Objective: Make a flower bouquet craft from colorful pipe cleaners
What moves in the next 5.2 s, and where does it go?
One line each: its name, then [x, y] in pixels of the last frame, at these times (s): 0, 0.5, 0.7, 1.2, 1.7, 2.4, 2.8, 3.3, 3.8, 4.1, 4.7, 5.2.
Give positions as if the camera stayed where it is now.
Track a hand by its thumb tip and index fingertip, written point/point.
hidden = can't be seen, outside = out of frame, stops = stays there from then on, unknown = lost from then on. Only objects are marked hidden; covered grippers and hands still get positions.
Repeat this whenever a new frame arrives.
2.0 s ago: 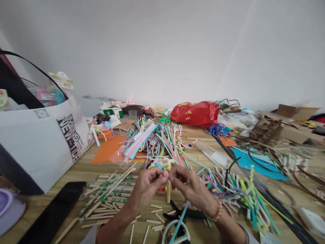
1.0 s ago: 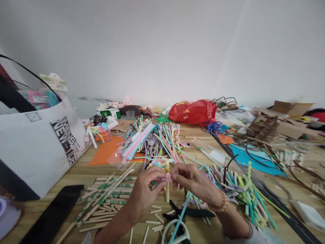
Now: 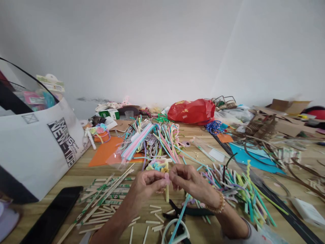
pink pipe cleaner flower: [167, 178] [163, 178] [163, 176] [166, 176] [166, 174] [166, 178] [167, 180] [166, 182] [164, 181] [159, 174] [160, 174] [163, 175]
left hand: [169, 182]/[169, 181] [165, 179]/[164, 180] [165, 179]/[164, 178] [166, 178]/[161, 179] [168, 176]/[165, 177] [166, 180]/[166, 187] [165, 182]/[164, 193] [169, 188]/[164, 185] [167, 180]/[165, 182] [162, 172]/[159, 171] [166, 176]/[164, 177] [164, 181]/[168, 186]
right hand: [168, 176]/[172, 185] [167, 182]/[162, 182] [168, 182]/[163, 185] [164, 178]/[166, 178] [166, 175]/[167, 181] [167, 182]/[164, 184] [167, 183]/[169, 188] [165, 187]/[168, 191] [167, 184]/[170, 183] [165, 181]/[165, 181] [167, 173]/[169, 171] [166, 176]/[162, 180]

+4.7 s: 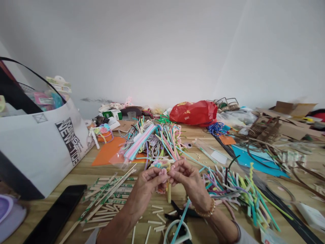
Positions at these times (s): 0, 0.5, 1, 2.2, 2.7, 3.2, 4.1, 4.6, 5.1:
pink pipe cleaner flower: [163, 174] [166, 175] [166, 177] [167, 176] [168, 189] [168, 196] [164, 188] [164, 186] [161, 175]
short pink pipe cleaner: [230, 210] [230, 210] [230, 210] [230, 210] [230, 210] [230, 210] [215, 201] [211, 205] [194, 197]
left hand: [169, 176]/[167, 177] [166, 180]/[171, 185] [165, 178]/[167, 185] [168, 179]/[169, 183] [173, 194]/[170, 192] [175, 200]/[170, 203] [175, 191]/[170, 199] [175, 189]/[170, 198] [171, 178]/[167, 183]
right hand: [170, 173]/[172, 171] [169, 176]/[165, 180] [170, 177]/[167, 181] [171, 176]/[166, 174] [171, 185]/[171, 190] [176, 193]/[177, 200] [230, 201]/[227, 203] [220, 193]/[219, 199] [175, 178]/[176, 183]

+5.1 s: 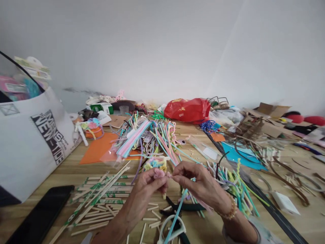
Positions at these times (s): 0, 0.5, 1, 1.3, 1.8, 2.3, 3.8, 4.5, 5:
short pink pipe cleaner: [198, 200] [205, 199] [212, 198] [213, 201] hidden hidden hidden hidden hidden
left hand: [170, 178]/[165, 182] [169, 174]/[167, 177] [171, 173]/[169, 181] [171, 172]/[168, 180] [171, 171]/[167, 179] [170, 174]/[168, 182] [168, 173]/[166, 178] [168, 172]/[165, 176] [167, 171]/[166, 173]
right hand: [173, 178]/[174, 182] [171, 178]/[172, 174] [172, 177]/[173, 178] [174, 178]/[175, 178] [174, 175]/[174, 179] [171, 176]/[171, 177] [168, 178]/[171, 175] [167, 173]/[170, 176] [165, 173]/[169, 173]

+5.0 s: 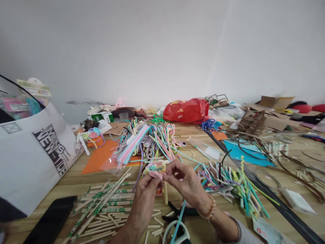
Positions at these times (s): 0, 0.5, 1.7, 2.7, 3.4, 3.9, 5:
pink pipe cleaner flower: [155, 175] [155, 174] [155, 177] [166, 172] [163, 172] [162, 171] [160, 176]
left hand: [163, 175]/[163, 177] [161, 175]/[158, 178] [162, 177]/[159, 184] [166, 181]/[166, 180] [166, 178]/[163, 185] [165, 177]/[163, 182] [165, 178]/[164, 185]
right hand: [162, 177]/[167, 177] [161, 176]/[163, 179] [164, 180]/[164, 186] [166, 180]/[168, 185] [167, 180]/[171, 185] [166, 178]/[168, 182] [165, 179]/[164, 184]

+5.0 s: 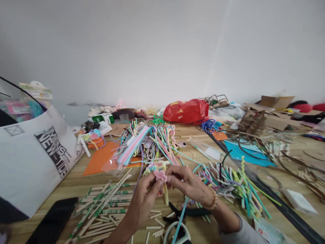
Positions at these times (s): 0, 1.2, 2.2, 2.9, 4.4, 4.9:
pink pipe cleaner flower: [160, 176] [162, 185] [162, 188] [162, 184] [158, 176] [164, 182]
left hand: [165, 179]/[165, 185] [164, 186]/[163, 186] [167, 187]/[164, 192] [165, 186]/[164, 189] [162, 176]/[161, 180] [168, 183]/[165, 187]
right hand: [165, 179]/[164, 185] [170, 189]/[172, 193] [165, 190]/[171, 192] [169, 183]/[171, 187] [162, 189]/[156, 185] [172, 186]/[167, 178]

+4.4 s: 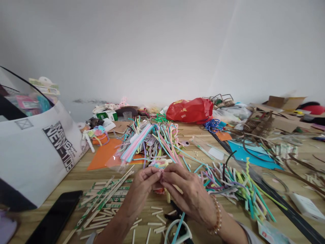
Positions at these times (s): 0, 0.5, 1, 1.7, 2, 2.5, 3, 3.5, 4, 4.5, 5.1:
pink pipe cleaner flower: [161, 174] [167, 179] [168, 186] [170, 179] [166, 178] [170, 185] [164, 187] [166, 179] [168, 179] [166, 178] [168, 182]
left hand: [165, 174]/[164, 177] [171, 180]/[168, 184] [174, 188]/[170, 190] [167, 186]/[174, 187] [164, 178]/[167, 183] [164, 193]/[172, 189] [166, 184]/[165, 193] [169, 182]/[168, 179] [170, 178]/[170, 183] [171, 178]/[166, 182] [177, 187]/[170, 183]
right hand: [165, 186]/[159, 182] [175, 183]/[170, 176] [169, 176]/[172, 183] [170, 176]/[172, 184] [168, 181]/[169, 181] [171, 186]/[171, 186] [167, 188]/[168, 192] [168, 180]/[171, 182] [171, 178]/[173, 185] [169, 177]/[170, 182] [169, 184]/[173, 186]

